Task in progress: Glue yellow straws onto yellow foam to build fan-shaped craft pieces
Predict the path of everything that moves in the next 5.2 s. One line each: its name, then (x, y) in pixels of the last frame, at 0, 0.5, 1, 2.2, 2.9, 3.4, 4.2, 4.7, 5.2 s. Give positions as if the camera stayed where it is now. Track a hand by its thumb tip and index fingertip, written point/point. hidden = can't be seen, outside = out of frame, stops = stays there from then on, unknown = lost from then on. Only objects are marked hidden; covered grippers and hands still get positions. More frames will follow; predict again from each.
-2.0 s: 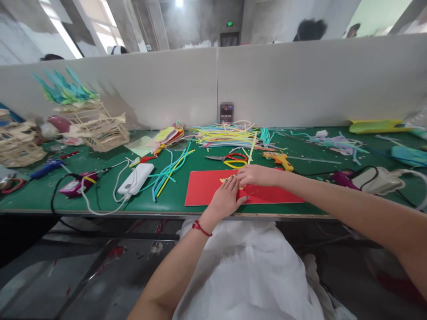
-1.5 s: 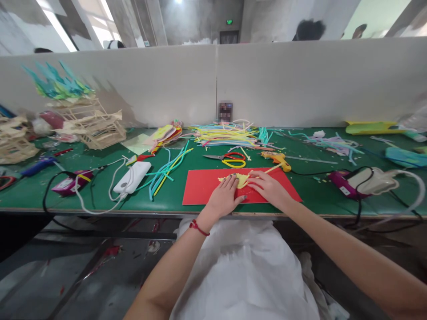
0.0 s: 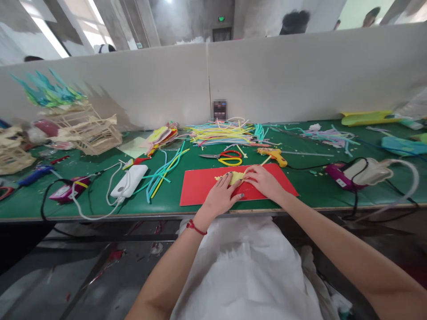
bent yellow straw: (260, 165) (256, 164) (259, 164) (251, 163) (246, 168) (248, 168) (246, 171) stops
orange hot glue gun: (275, 156) (275, 156) (275, 156) (275, 156) (275, 156) (275, 156) (275, 156) (269, 153) (288, 144)
right hand: (246, 178)/(242, 180) (247, 176)/(243, 179) (246, 177)/(244, 179) (247, 173)/(245, 178) (247, 181)/(241, 176) (247, 180)/(242, 174) (271, 157)/(268, 154) (270, 153)/(275, 156) (289, 147)/(291, 150)

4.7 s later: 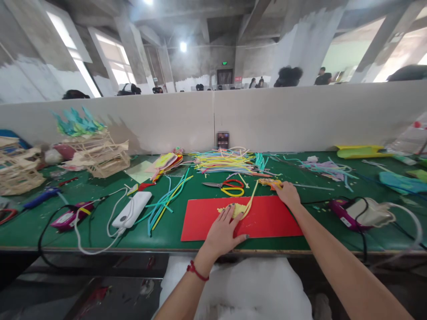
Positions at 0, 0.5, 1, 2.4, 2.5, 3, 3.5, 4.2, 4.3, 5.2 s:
yellow fan-shaped foam piece: (237, 210) (237, 210) (237, 210) (236, 210) (234, 209) (234, 194) (224, 188) (223, 192) stops
orange hot glue gun: (272, 184) (290, 177) (284, 177) (284, 176) (283, 177) (291, 176) (270, 185) (254, 196) stops
right hand: (273, 184)/(279, 187) (291, 180)/(294, 183) (276, 181)/(290, 182) (276, 182)/(289, 179) (275, 182)/(288, 179) (281, 181)/(294, 180) (261, 193)/(271, 190) (250, 204)/(253, 195) stops

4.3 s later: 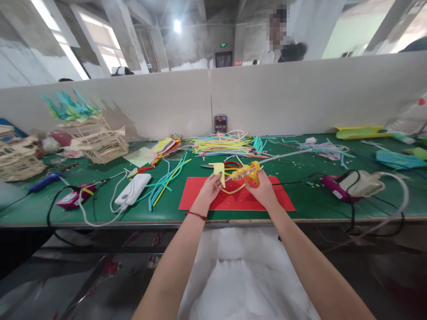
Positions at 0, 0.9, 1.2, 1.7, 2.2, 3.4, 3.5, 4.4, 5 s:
yellow fan-shaped foam piece: (220, 171) (219, 171) (220, 170) (220, 171) (221, 170) (223, 172) (224, 172) (225, 174) (228, 175)
orange hot glue gun: (249, 172) (247, 172) (247, 171) (248, 171) (249, 171) (253, 169) (253, 169) (256, 167) (258, 166)
left hand: (222, 174)/(221, 172) (222, 173)/(220, 173) (222, 174)/(219, 173) (223, 175)/(220, 173) (223, 175)/(221, 173) (225, 176)/(222, 174) (226, 177)/(222, 174) (228, 178)/(226, 174) (230, 180)/(228, 176)
right hand: (246, 180)/(249, 173) (246, 181)/(248, 174) (246, 181)/(248, 173) (247, 180)/(249, 172) (248, 181)/(250, 172) (251, 178)/(253, 173) (252, 178)/(253, 173) (254, 176)/(256, 174) (255, 176)/(258, 175)

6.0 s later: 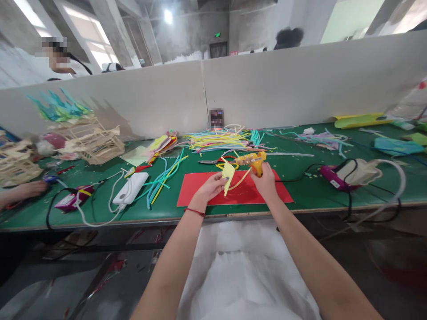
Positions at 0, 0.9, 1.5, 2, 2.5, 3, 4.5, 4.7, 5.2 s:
yellow fan-shaped foam piece: (228, 172) (230, 175) (231, 176) (231, 177) (227, 172) (221, 168) (226, 172) stops
bent yellow straw: (240, 181) (240, 181) (240, 181) (240, 181) (240, 181) (240, 181) (258, 189) (259, 187) (257, 185)
orange hot glue gun: (254, 160) (254, 160) (255, 160) (255, 160) (260, 158) (271, 160) stops
left hand: (230, 181)/(228, 176) (230, 183)/(231, 177) (231, 186)/(232, 178) (231, 186)/(231, 178) (229, 181)/(227, 174) (223, 171)/(222, 170) (227, 173)/(224, 171) (233, 176)/(228, 175) (230, 174)/(225, 175)
right hand: (252, 170)/(254, 168) (253, 171)/(255, 169) (253, 170)/(255, 169) (253, 170)/(255, 169) (253, 165)/(261, 167) (269, 164)/(279, 163) (249, 172)/(249, 177) (252, 170)/(256, 173) (255, 193)/(262, 194)

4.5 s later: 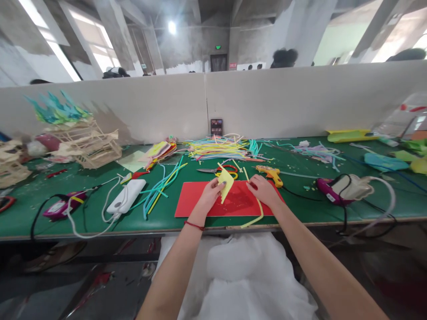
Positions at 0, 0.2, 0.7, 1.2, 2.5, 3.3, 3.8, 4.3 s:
yellow fan-shaped foam piece: (226, 183) (230, 186) (228, 184) (228, 183) (233, 191) (235, 194) stops
bent yellow straw: (259, 203) (259, 200) (257, 199) (246, 191) (243, 186) stops
left hand: (228, 184)/(225, 181) (233, 187)/(228, 186) (231, 185)/(225, 186) (230, 184)/(227, 185) (231, 194)/(232, 185) (233, 192)/(230, 196) (232, 194)/(232, 195) (234, 195)/(237, 184)
right hand: (249, 183)/(249, 187) (251, 180)/(256, 184) (254, 204)/(261, 206) (246, 194)/(248, 197) (243, 189)/(245, 192) stops

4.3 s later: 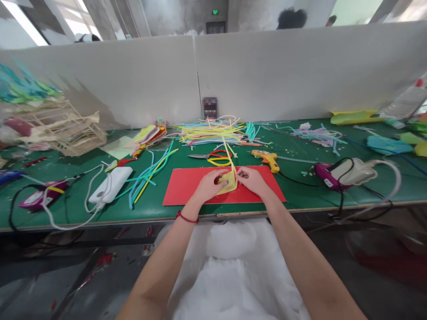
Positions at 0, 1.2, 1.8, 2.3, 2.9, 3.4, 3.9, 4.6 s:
left hand: (225, 182)/(229, 171) (220, 192)/(223, 191) (213, 193)/(217, 193) (212, 189)/(214, 188) stops
right hand: (236, 177)/(238, 179) (241, 183)/(237, 184) (239, 188)/(235, 180) (239, 186)/(235, 186) (238, 186)/(234, 187) (239, 186)/(235, 183) (238, 187)/(232, 183) (242, 186)/(239, 185)

